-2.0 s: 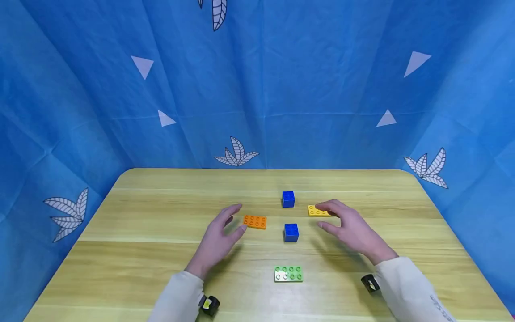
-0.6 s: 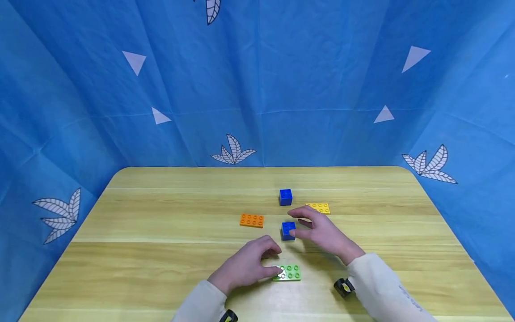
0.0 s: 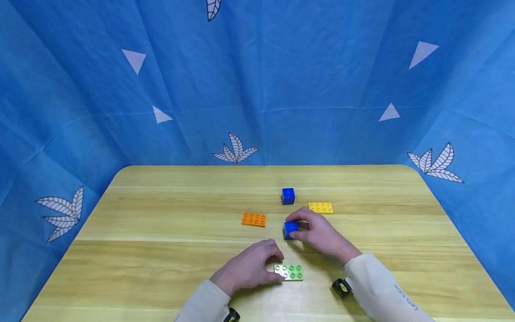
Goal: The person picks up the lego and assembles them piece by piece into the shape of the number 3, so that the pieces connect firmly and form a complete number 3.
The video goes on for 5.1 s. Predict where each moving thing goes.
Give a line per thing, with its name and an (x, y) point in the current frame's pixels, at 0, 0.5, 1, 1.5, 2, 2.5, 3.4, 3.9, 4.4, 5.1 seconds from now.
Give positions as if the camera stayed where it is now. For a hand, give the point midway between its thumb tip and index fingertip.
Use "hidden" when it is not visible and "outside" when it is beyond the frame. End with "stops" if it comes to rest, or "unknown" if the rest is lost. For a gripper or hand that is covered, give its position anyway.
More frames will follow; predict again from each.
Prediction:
blue square lego brick: (291, 230) (290, 230) (293, 228) (294, 228) (296, 231) (297, 235) (297, 245) (295, 249) (294, 253) (297, 267)
right hand: (289, 226) (290, 228) (291, 225) (292, 224) (294, 227) (294, 231) (295, 243) (291, 247) (291, 252) (294, 268)

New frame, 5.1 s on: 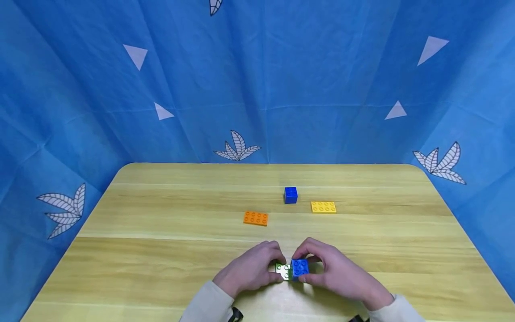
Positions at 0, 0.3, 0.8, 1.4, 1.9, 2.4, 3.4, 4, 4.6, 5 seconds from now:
left hand: (286, 271) (286, 271) (285, 271) (285, 270) (286, 271) (286, 271) (286, 271) (286, 269) (270, 240) (265, 220)

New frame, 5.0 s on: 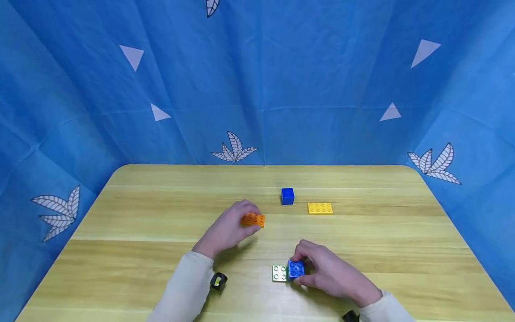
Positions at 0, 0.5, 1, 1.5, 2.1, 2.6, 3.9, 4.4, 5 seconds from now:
orange flat lego plate: (253, 220) (253, 221) (253, 220) (254, 221) (256, 225) (261, 229) (270, 238) (278, 252) (284, 263)
left hand: (262, 221) (256, 216) (254, 218) (255, 221) (257, 225) (261, 228) (269, 239) (278, 253) (283, 264)

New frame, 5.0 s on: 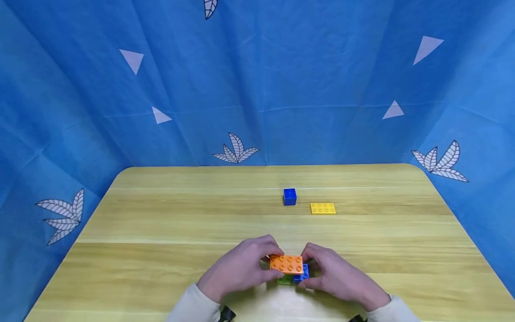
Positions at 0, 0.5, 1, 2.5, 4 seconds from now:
left hand: (286, 265) (292, 273) (291, 272) (292, 274) (283, 203)

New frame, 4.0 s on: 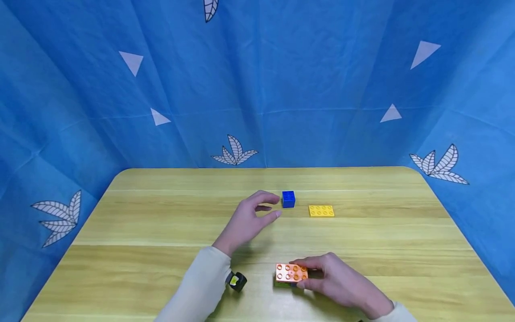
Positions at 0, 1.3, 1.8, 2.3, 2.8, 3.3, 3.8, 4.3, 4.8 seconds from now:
blue square lego brick: (288, 199) (288, 199) (287, 200) (284, 205) (282, 212) (285, 214) (284, 218) (289, 221) (296, 228)
left hand: (282, 205) (288, 195) (287, 198) (285, 203) (284, 209) (286, 213) (284, 215) (290, 219) (296, 226)

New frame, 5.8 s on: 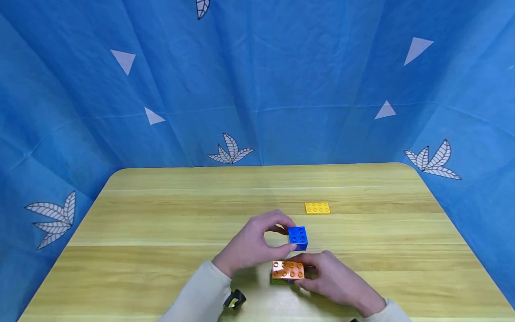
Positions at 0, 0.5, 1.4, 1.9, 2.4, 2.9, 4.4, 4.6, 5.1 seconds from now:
blue square lego brick: (298, 238) (298, 250) (298, 264) stops
left hand: (297, 237) (298, 251) (299, 266) (298, 266) (299, 267) (298, 268) (292, 251) (289, 232) (295, 211)

